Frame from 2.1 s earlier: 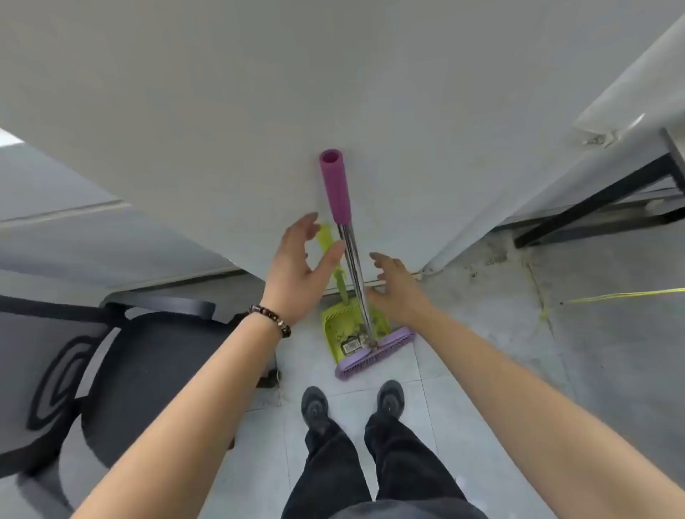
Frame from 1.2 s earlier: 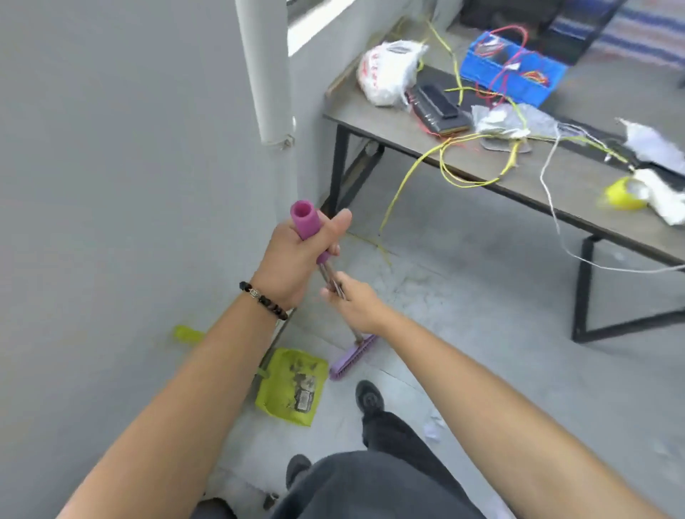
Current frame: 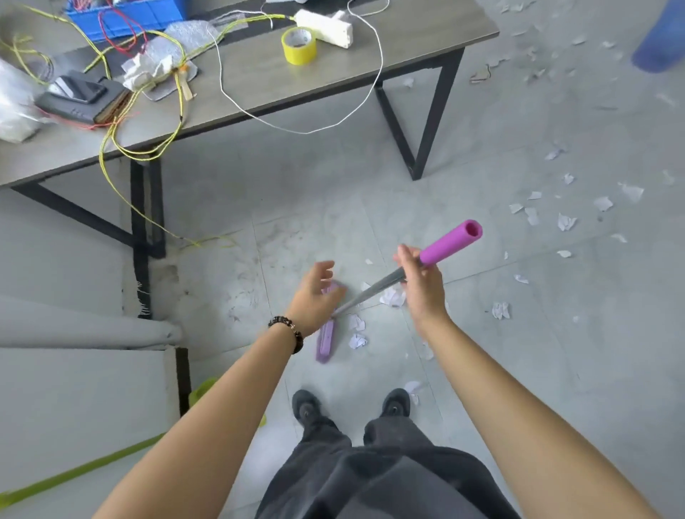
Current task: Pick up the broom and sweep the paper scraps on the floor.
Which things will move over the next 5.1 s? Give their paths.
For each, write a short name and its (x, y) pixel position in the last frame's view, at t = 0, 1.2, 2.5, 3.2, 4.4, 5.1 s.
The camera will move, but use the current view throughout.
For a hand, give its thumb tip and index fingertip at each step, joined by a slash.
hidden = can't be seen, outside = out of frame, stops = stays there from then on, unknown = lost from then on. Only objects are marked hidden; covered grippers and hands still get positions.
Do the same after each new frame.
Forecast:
purple broom with metal handle: (383, 285) (512, 293) (569, 363) outside outside outside
pile of white paper scraps: (383, 316) (383, 316) (383, 316) outside (654, 133) (684, 122)
left hand: (343, 284)/(336, 266) (505, 294)/(495, 296) (576, 363)/(551, 359) outside (675, 142)/(661, 147) outside
right hand: (400, 246)/(393, 261) (585, 259)/(584, 269) (652, 327)/(655, 330) outside outside outside

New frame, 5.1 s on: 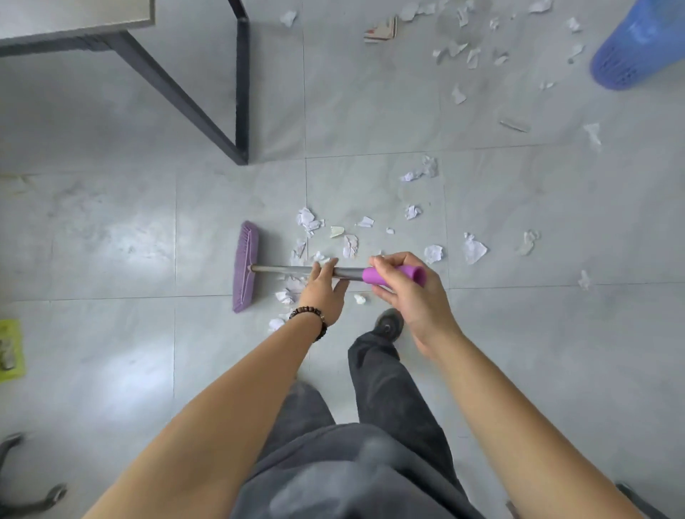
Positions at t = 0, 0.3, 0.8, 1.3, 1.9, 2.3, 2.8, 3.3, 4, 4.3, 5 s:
purple broom with metal handle: (334, 273) (418, 269) (285, 438) (403, 398) (603, 302) (465, 437) (592, 291) outside (416, 150) (489, 19) (479, 50)
pile of white paper scraps: (316, 251) (349, 251) (385, 235) (385, 235) (385, 235) (385, 235) (385, 235) (441, 190) (409, 150) (423, 112) (408, 186)
left hand: (344, 278)/(336, 258) (423, 267)/(414, 264) (311, 397)/(295, 384) (409, 375)/(388, 366) (572, 278)/(558, 278) (464, 399)/(439, 391) (565, 282)/(548, 276) (643, 140)/(647, 144) (411, 170)/(395, 165) (482, 60)/(475, 64) (473, 80)/(440, 87)
right hand: (376, 259)/(378, 271) (501, 240)/(495, 264) (343, 431)/(347, 445) (453, 381)/(452, 384) outside (542, 406)/(548, 419) outside outside (490, 51)/(502, 67) outside outside

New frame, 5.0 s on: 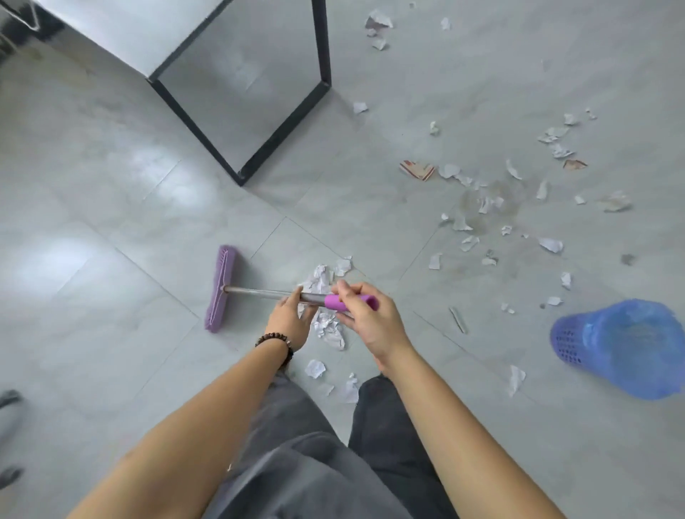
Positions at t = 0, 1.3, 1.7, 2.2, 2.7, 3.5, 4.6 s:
purple broom with metal handle: (300, 296) outside (472, 499) (638, 497) outside outside outside
left hand: (314, 303)/(300, 285) outside/(284, 518) (472, 464)/(447, 444) (612, 450)/(588, 446) outside (657, 474)/(633, 454) outside
right hand: (340, 283)/(334, 301) outside (559, 490)/(553, 510) outside outside outside outside

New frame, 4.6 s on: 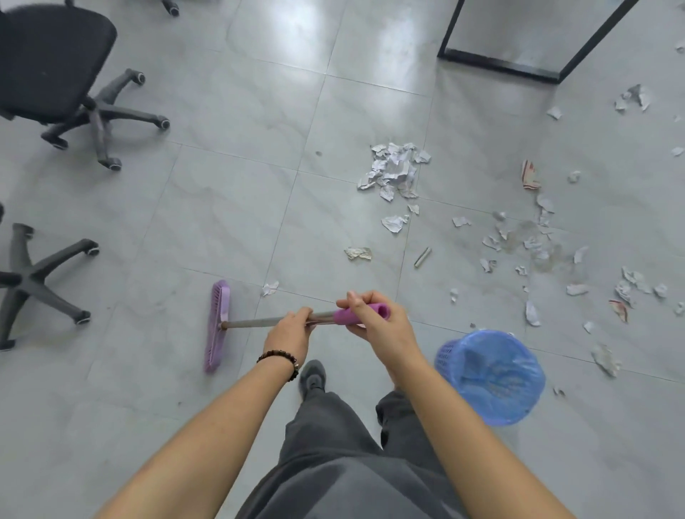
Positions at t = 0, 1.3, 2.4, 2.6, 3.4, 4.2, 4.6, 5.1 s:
purple broom with metal handle: (302, 320) (536, 256) (476, 67) (433, 56) (653, 63) (507, 9) (544, 66) outside
pile of white paper scraps: (393, 171) (393, 171) (393, 171) (393, 171) (604, 53) (455, 205) (455, 205) (515, 238)
left hand: (313, 319)/(311, 316) (505, 256)/(491, 250) (453, 95)/(450, 98) (417, 84)/(414, 78) (615, 101)/(605, 104) (488, 46)/(482, 50) (516, 102)/(513, 105) (676, 171)/(667, 169)
right hand: (349, 293)/(345, 310) (659, 226)/(640, 248) (571, 5)/(553, 20) (498, 22)/(485, 33) outside outside (635, 30)/(612, 34) outside

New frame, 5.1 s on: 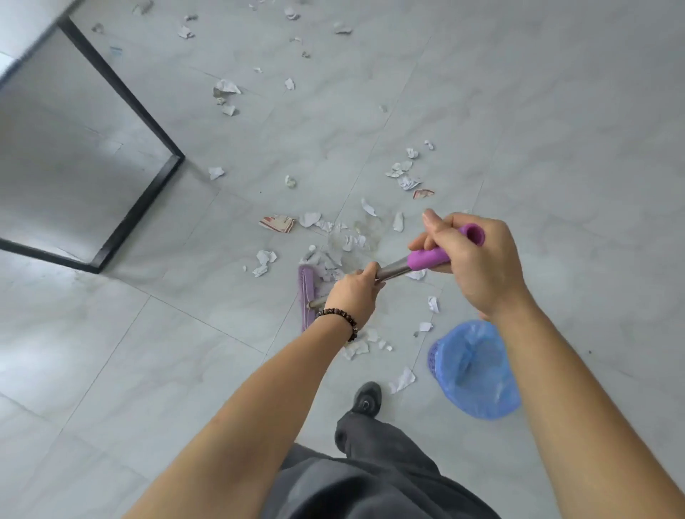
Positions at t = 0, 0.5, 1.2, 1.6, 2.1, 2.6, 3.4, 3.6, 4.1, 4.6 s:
purple broom with metal handle: (385, 273) (249, 217) (232, 73) (169, 55) (198, 40) (162, 92) (217, 239) (275, 218) (321, 155) (267, 220)
left hand: (379, 279)/(371, 277) (258, 228)/(256, 227) (261, 110)/(261, 111) (187, 87)/(188, 90) (223, 79)/(230, 82) (197, 123)/(204, 128) (228, 256)/(227, 256) (286, 237)/(285, 237) (306, 162)/(303, 159) (260, 234)/(270, 250)
right hand: (425, 209)/(423, 250) (285, 166)/(277, 185) outside outside outside (162, 16)/(135, 26) (230, 194)/(226, 208) (291, 162)/(279, 175) (308, 153)/(340, 124) (262, 308)/(251, 298)

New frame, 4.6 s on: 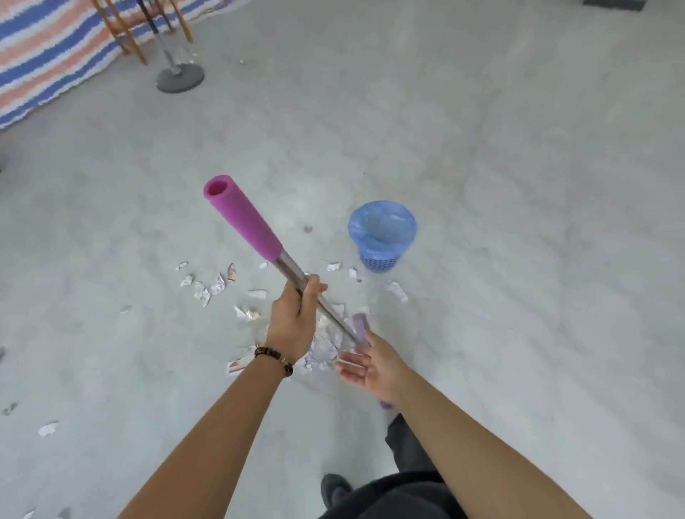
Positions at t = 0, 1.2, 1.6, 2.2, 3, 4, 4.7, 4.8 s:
purple broom with metal handle: (300, 280) (229, 268) (205, 264) (181, 277) (248, 228) (189, 171) (83, 148) (88, 142)
pile of white paper scraps: (310, 342) (251, 302) (222, 311) (222, 345) (207, 322) stops
left hand: (315, 275)/(322, 287) (170, 208)/(203, 234) (123, 207)/(155, 228) (128, 212)/(152, 242) (202, 201)/(213, 197) (146, 146)/(157, 147) (6, 81)/(32, 97) (13, 85)/(38, 93)
right hand: (361, 327)/(351, 349) (261, 289)/(252, 289) (247, 283)/(240, 283) (212, 295)/(202, 296) (267, 246)/(268, 244) (215, 185)/(214, 184) (116, 183)/(116, 186) (118, 175)/(120, 178)

